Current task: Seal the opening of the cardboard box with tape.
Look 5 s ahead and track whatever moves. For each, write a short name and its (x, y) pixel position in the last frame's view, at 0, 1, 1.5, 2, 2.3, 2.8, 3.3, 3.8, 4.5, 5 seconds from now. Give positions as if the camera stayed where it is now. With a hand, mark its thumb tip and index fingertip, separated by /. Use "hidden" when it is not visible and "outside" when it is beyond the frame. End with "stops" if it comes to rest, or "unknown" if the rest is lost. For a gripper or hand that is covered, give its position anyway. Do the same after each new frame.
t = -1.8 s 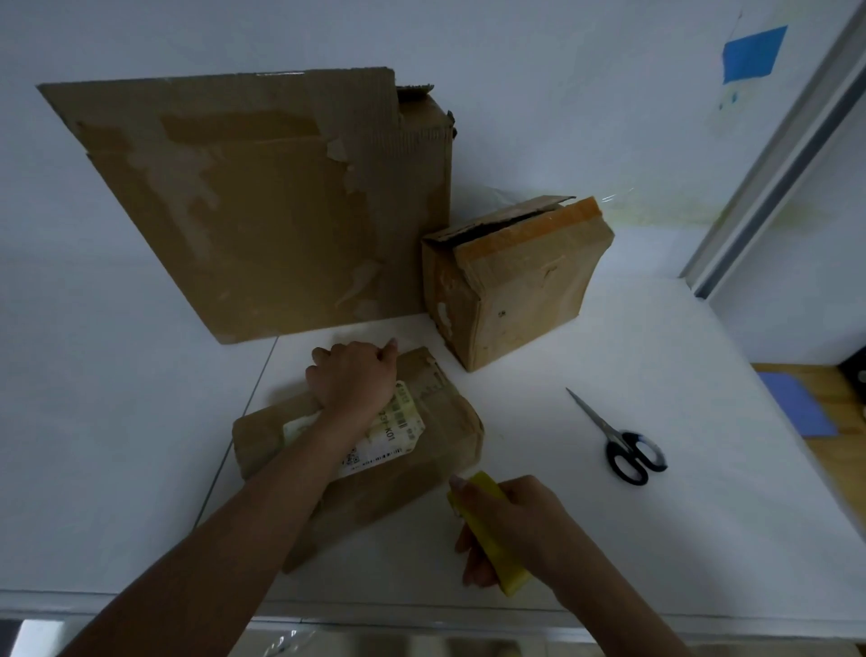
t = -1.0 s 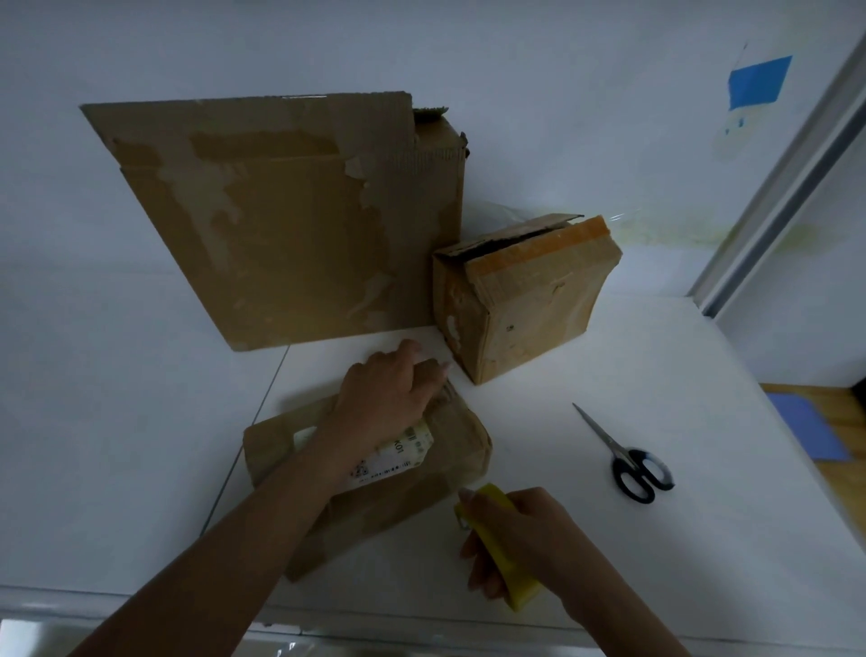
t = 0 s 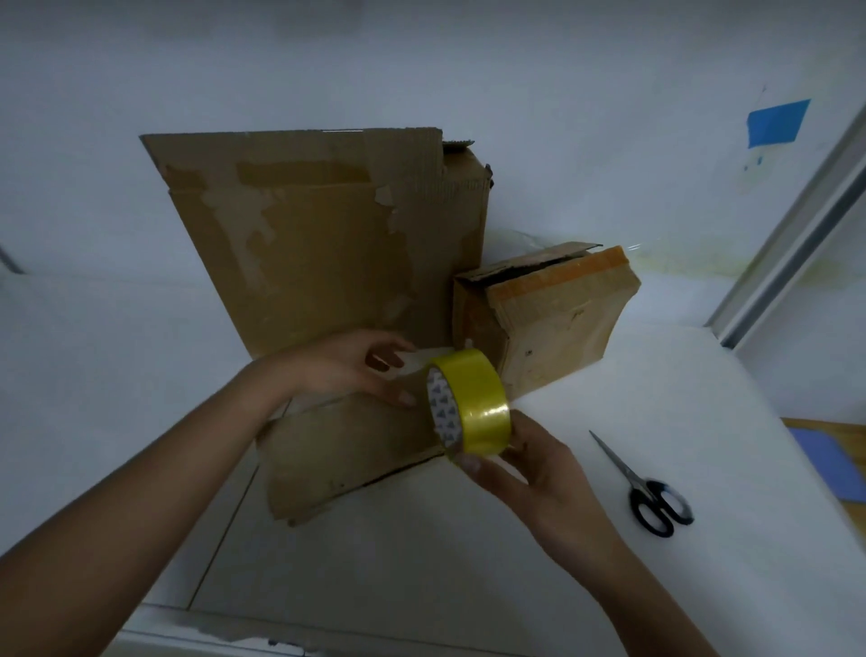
small cardboard box with shipping label: (363, 436) (364, 427) (373, 419) (373, 422) (372, 421) (372, 417) (379, 451) (376, 422) stops
yellow tape roll: (468, 402) (452, 366) (494, 475) (493, 483) (496, 488) (513, 555) (502, 526) (472, 464) (456, 416) (466, 473)
left hand: (413, 407)/(420, 353) (422, 446)/(392, 363) (429, 430)/(397, 347) (436, 439)/(386, 366) (434, 445)/(383, 376) (445, 417)/(396, 340) (451, 420)/(410, 385) (434, 390)/(410, 357) (432, 444)/(398, 347) (431, 438)/(403, 342)
right hand: (463, 457)/(456, 433) (455, 388)/(449, 389) (486, 421)/(519, 481) (491, 451)/(531, 500) (494, 449)/(548, 503) (489, 483)/(506, 532) (486, 454)/(493, 499) (459, 445)/(472, 470) (452, 418)/(446, 430) (446, 442)/(457, 469)

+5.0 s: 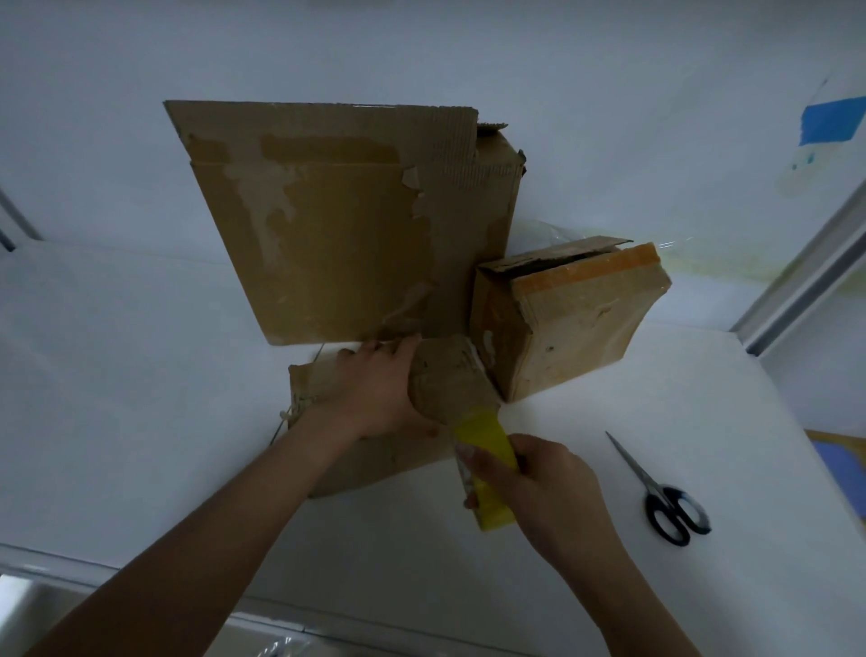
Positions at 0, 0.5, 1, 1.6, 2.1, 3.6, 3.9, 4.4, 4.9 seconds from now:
small cardboard box with shipping label: (391, 413) (393, 413) (395, 414) (393, 423) (394, 404) (386, 376) stops
yellow tape roll: (486, 470) (510, 524) (500, 538) (498, 519) (491, 467) (483, 440) (497, 473) (493, 463) (485, 469)
left hand: (446, 430)/(421, 330) (447, 429)/(422, 333) (431, 445)/(432, 333) (427, 424)/(436, 341) (425, 381)/(422, 364) (425, 370)/(398, 310) (422, 367)/(400, 308) (419, 377)/(418, 376) (498, 444)/(445, 390)
right hand: (467, 437)/(476, 465) (478, 458)/(492, 505) (474, 472)/(481, 516) (488, 450)/(489, 499) (482, 416)/(482, 453) (479, 389)/(476, 428) (477, 390)/(479, 433) (481, 420)/(483, 455) (495, 427)/(478, 465)

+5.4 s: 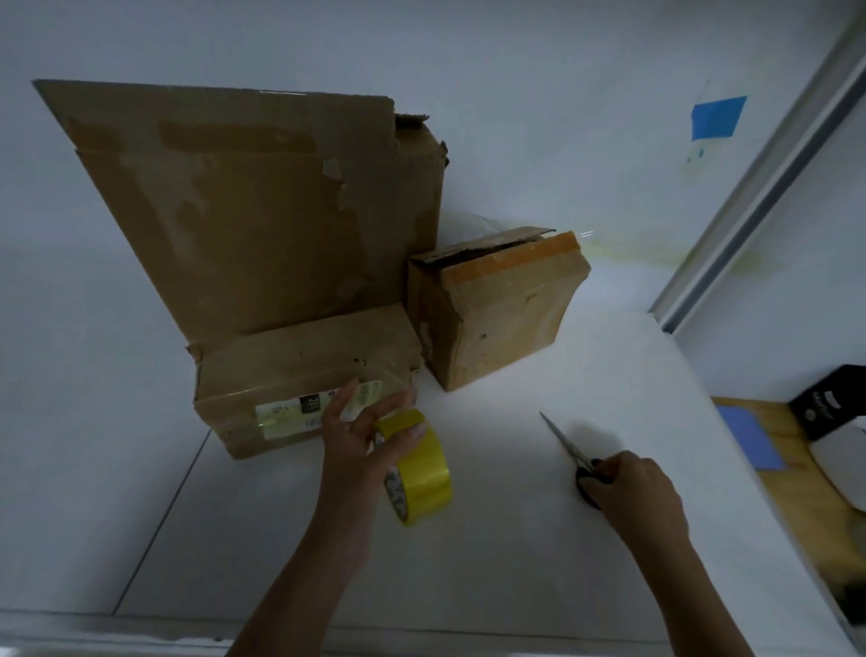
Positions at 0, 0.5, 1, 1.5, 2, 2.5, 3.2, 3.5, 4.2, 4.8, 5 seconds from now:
yellow tape roll: (413, 467) (392, 466) (402, 485) (404, 492) (395, 496) (371, 504) (347, 546) (370, 452) (337, 469) (220, 473) (206, 471)
black-handled scissors: (586, 466) (585, 460) (480, 380) (434, 372) (422, 372) (415, 374) (465, 394) (525, 434) (507, 459) stops
left hand: (439, 441)/(368, 380) (413, 433)/(358, 357) (416, 457)/(375, 389) (416, 463)/(379, 395) (413, 474)/(375, 399) (390, 468)/(366, 396) (384, 510)/(409, 426) (399, 432)/(391, 342) (358, 433)/(345, 360) (210, 427)/(191, 355) (194, 427)/(171, 357)
right hand: (581, 481)/(595, 483) (581, 473)/(605, 499) (488, 423)/(506, 367) (462, 385)/(474, 344) (457, 378)/(459, 358) (452, 387)/(454, 358) (497, 416)/(495, 386) (536, 450)/(547, 436) (457, 400)/(467, 359) (352, 369)/(363, 315) (364, 347)/(378, 354)

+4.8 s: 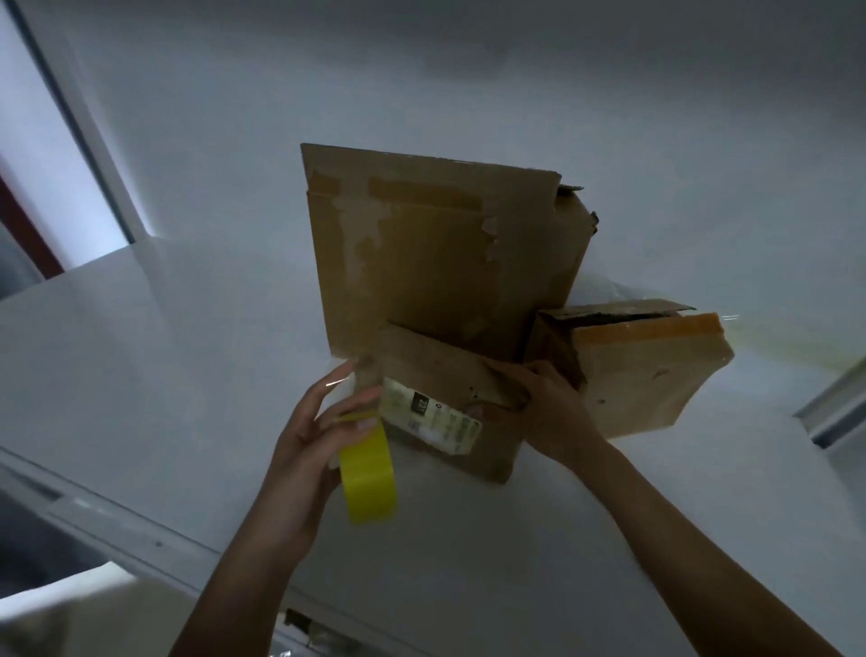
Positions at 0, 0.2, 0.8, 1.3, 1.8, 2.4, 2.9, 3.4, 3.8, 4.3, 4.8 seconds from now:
small cardboard box with shipping label: (444, 404) (436, 413) (457, 440) (460, 439) (472, 421) (510, 411) (504, 415) (480, 434) (468, 439) (483, 433) (497, 435)
yellow tape roll: (365, 469) (355, 463) (383, 494) (376, 522) (412, 542) (416, 506) (433, 490) (423, 471) (413, 511) (423, 472) (440, 480)
left hand: (368, 427)/(361, 363) (356, 423)/(346, 362) (401, 437)/(384, 392) (389, 432)/(392, 405) (399, 434)/(398, 423) (417, 473)/(447, 434) (416, 434)/(454, 446) (417, 439)/(407, 419) (415, 460)/(437, 455) (425, 436)/(441, 423) (449, 449)/(468, 436)
right hand: (474, 405)/(489, 357) (489, 387)/(496, 396) (519, 430)/(536, 435) (471, 487)/(525, 413) (500, 443)/(531, 409) (563, 416)/(548, 437) (558, 417)/(552, 430) (527, 455)/(529, 408) (504, 526)/(535, 416) (551, 440)/(546, 433) (606, 431)/(533, 498)

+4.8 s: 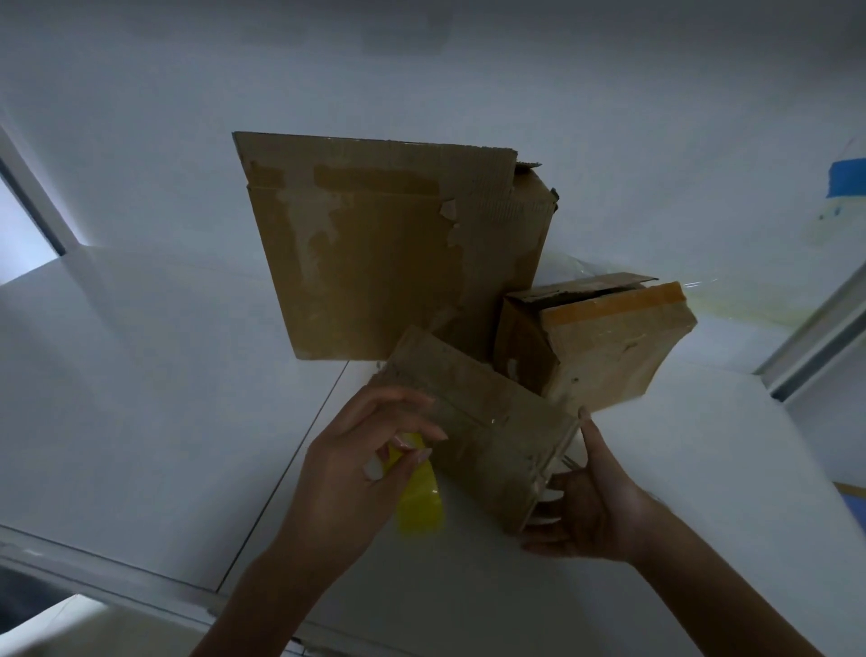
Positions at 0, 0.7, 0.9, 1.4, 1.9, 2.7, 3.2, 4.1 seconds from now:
small cardboard box with shipping label: (474, 427) (471, 464) (472, 469) (454, 462) (463, 465) stops
yellow tape roll: (415, 485) (417, 507) (439, 504) (512, 437) (573, 384) (598, 395) (550, 388) (619, 431)
left hand: (423, 450)/(440, 436) (426, 448)/(440, 431) (450, 456)/(461, 434) (539, 363)/(544, 351) (525, 342)/(526, 342) (451, 383)/(427, 352) (407, 350)/(405, 337) (344, 360)/(335, 355)
right hand: (581, 410)/(515, 484) (539, 452)/(523, 494) (542, 451)/(554, 515) (467, 507)/(480, 432) (550, 374)/(513, 369) (621, 391)/(611, 370) (570, 386)/(575, 357) (655, 445)/(624, 390)

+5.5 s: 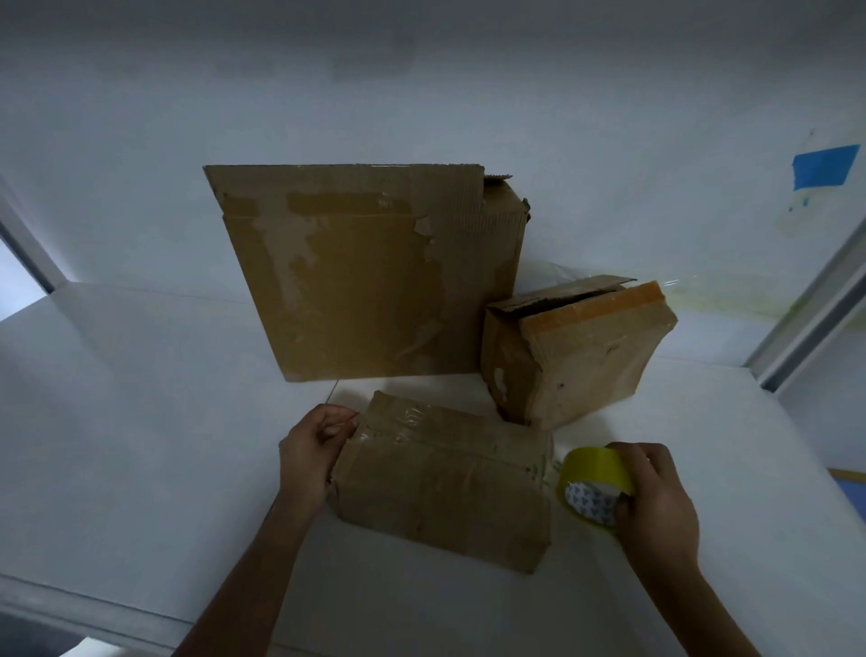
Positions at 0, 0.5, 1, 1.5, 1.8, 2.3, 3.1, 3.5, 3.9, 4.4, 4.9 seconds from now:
small cardboard box with shipping label: (444, 478) (444, 478) (444, 478) (442, 474) (442, 459) (471, 447) (430, 430) (402, 433) (394, 434) (384, 443) (353, 435)
yellow tape roll: (597, 486) (586, 487) (584, 486) (587, 487) (592, 436) (547, 330) (616, 400) (546, 413) (493, 415) (472, 420) (432, 411)
left hand: (352, 423)/(355, 421) (345, 433)/(365, 424) (429, 399)/(418, 358) (541, 565)/(577, 432) (548, 530)/(554, 387) (511, 456)/(486, 329) (438, 445)/(428, 334) (401, 438)/(396, 335) (374, 383)/(388, 325) (424, 384)/(400, 307) (378, 314)/(361, 300)
right hand: (625, 515)/(610, 461) (606, 511)/(590, 460) (604, 506)/(594, 458) (609, 500)/(603, 439) (604, 451)/(619, 448) (566, 357)/(565, 342) (653, 393)/(645, 379) (574, 411)/(578, 393) (516, 408)/(521, 379) (494, 420)/(509, 385) (425, 446)/(453, 409)

